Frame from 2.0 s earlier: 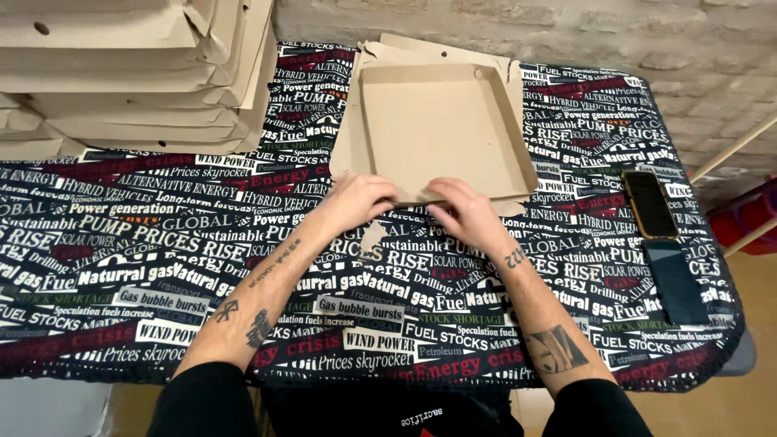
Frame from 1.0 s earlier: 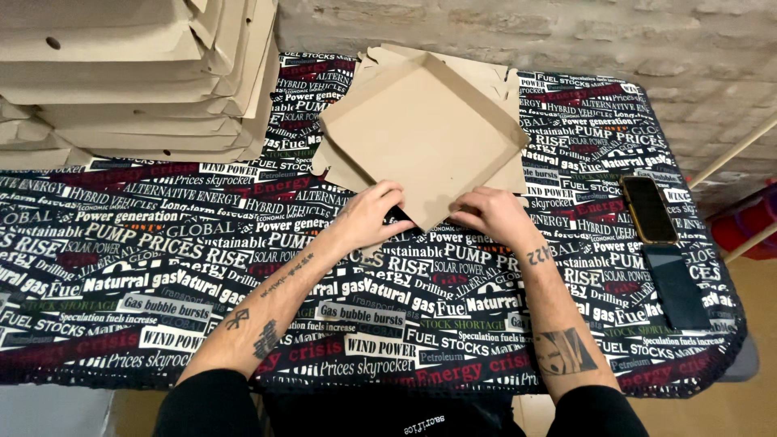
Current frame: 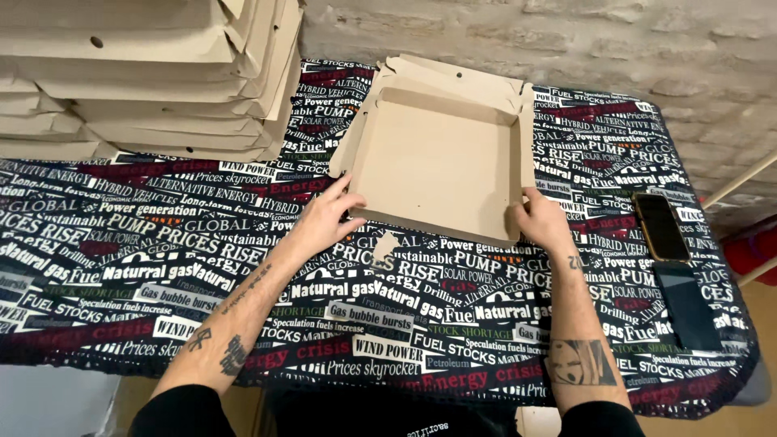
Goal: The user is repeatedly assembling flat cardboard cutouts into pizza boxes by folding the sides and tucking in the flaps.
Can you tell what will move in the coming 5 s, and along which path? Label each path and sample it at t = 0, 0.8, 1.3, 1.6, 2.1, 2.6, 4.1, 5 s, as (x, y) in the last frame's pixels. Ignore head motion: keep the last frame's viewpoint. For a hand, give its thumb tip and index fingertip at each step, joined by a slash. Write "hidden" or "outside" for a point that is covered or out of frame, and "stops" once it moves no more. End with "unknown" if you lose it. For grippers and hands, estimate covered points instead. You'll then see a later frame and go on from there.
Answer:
cardboard pizza box lid: (439, 164) (444, 141) (453, 121) outside outside outside hidden hidden
cardboard pizza box base: (449, 83) (449, 83) (449, 83) (449, 83) (449, 83) (449, 83) (471, 154) (448, 145)
left hand: (359, 220)/(363, 205) (352, 200)/(354, 196) (338, 185)/(342, 179) (285, 145)/(286, 140) (88, 21)/(84, 15) outside (411, 214)/(413, 214) (351, 189)/(362, 169)
right hand: (516, 208)/(523, 197) (539, 185)/(532, 175) (536, 194)/(531, 188) (522, 197)/(521, 191) (512, 198)/(512, 196) (493, 207)/(504, 193) (458, 222)/(447, 215) (515, 204)/(509, 209)

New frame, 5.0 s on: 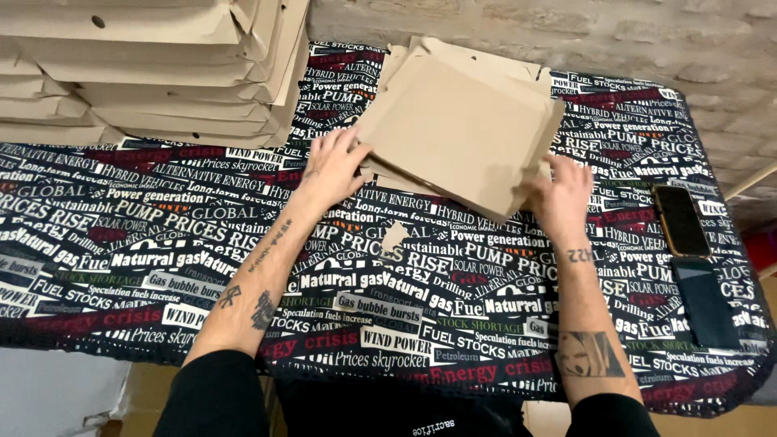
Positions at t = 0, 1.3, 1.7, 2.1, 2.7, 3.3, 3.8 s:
left hand: (358, 176)/(369, 155) (403, 197)/(402, 182) (367, 178)/(386, 157) (390, 202)/(390, 193) (398, 203)/(395, 201) (377, 189)/(389, 169) (387, 193)/(378, 189)
right hand: (526, 194)/(520, 198) (473, 208)/(457, 199) (504, 198)/(495, 203) (469, 206)/(472, 179) (476, 205)/(465, 201) (498, 205)/(487, 212) (457, 218)/(455, 199)

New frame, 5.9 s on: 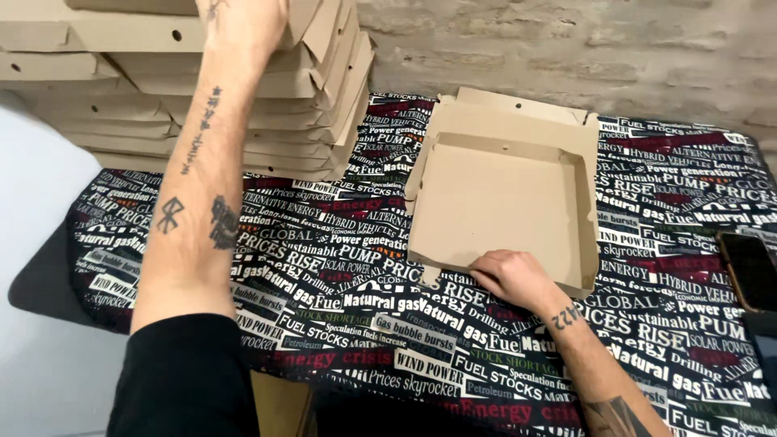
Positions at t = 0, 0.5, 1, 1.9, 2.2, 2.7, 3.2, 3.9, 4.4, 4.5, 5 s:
cardboard pizza box lid: hidden hidden (285, 81) (545, 211) (512, 234) (486, 228) (481, 265) (482, 262) (485, 263) (480, 265) (483, 259)
cardboard pizza box base: (500, 209) (497, 230) (418, 206) (418, 206) (418, 206) hidden hidden hidden hidden hidden hidden
right hand: (472, 272)/(473, 269) (455, 307)/(457, 301) (544, 230)/(554, 184) (620, 320)/(624, 309) (594, 325)/(595, 328) (551, 313)/(570, 302) (558, 360)/(589, 320) (551, 328)/(591, 295) (571, 207)/(587, 221) (573, 205)/(589, 219) (579, 206)/(587, 216)

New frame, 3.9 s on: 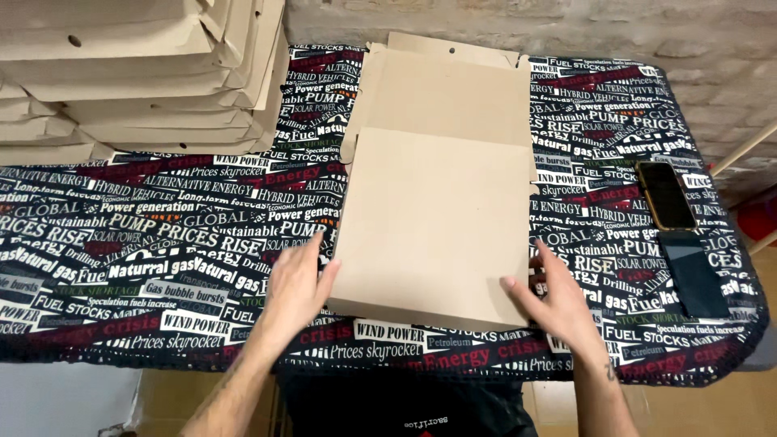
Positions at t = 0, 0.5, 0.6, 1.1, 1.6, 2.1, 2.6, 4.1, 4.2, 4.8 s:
cardboard pizza box lid: (435, 226) (437, 224) (433, 227) (434, 221) (435, 220) (430, 218) (432, 217) (452, 215) (451, 214) (438, 225)
left hand: (337, 260)/(321, 237) (371, 140)/(359, 152) (370, 141)/(358, 152) (368, 136)/(362, 140) (366, 128)/(360, 133) (356, 121)/(355, 126) (357, 123)/(357, 124) (365, 130)/(368, 112) (367, 130)/(368, 110) (371, 126)/(368, 131)
right hand: (506, 281)/(538, 243) (514, 158)/(528, 170) (515, 156)/(530, 167) (521, 156)/(528, 164) (527, 156)/(526, 166) (523, 161)/(523, 165) (529, 154)/(527, 162) (541, 155)/(538, 144) (542, 155)/(538, 144) (536, 155)/(534, 159)

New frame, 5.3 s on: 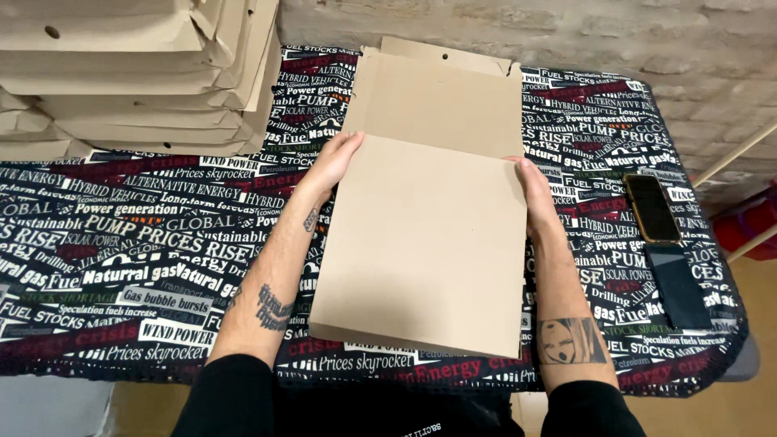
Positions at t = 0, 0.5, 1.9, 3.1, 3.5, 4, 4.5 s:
cardboard pizza box lid: (425, 240) (429, 246) (429, 241) (443, 196) (438, 195) (440, 181) (445, 271)
left hand: (358, 135)/(358, 142) (360, 140)/(352, 146) (356, 135)/(362, 130) (348, 232)/(348, 175) (350, 223)/(335, 164) (343, 215)/(338, 168) (322, 198)/(337, 180)
right hand: (525, 162)/(508, 161) (522, 161)/(530, 150) (530, 162)/(520, 164) (552, 163)/(540, 168) (540, 165)/(545, 157) (529, 168)/(542, 156) (500, 215)/(498, 183)

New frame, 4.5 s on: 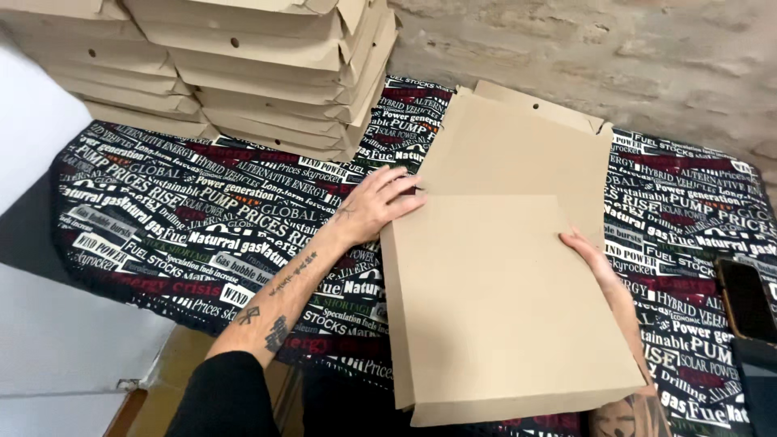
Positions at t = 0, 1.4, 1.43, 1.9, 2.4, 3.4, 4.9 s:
flat cardboard pizza box cutout: (516, 155) (516, 155) (516, 155) (516, 155) (516, 155) (520, 163) (519, 201)
left hand: (400, 209)/(420, 195) outside outside unknown
right hand: (571, 262)/(573, 231) (569, 223)/(552, 220) (569, 223)/(552, 220) (544, 236)/(555, 218) (570, 240)/(582, 224) (725, 369)/outside (476, 254)/(478, 254)

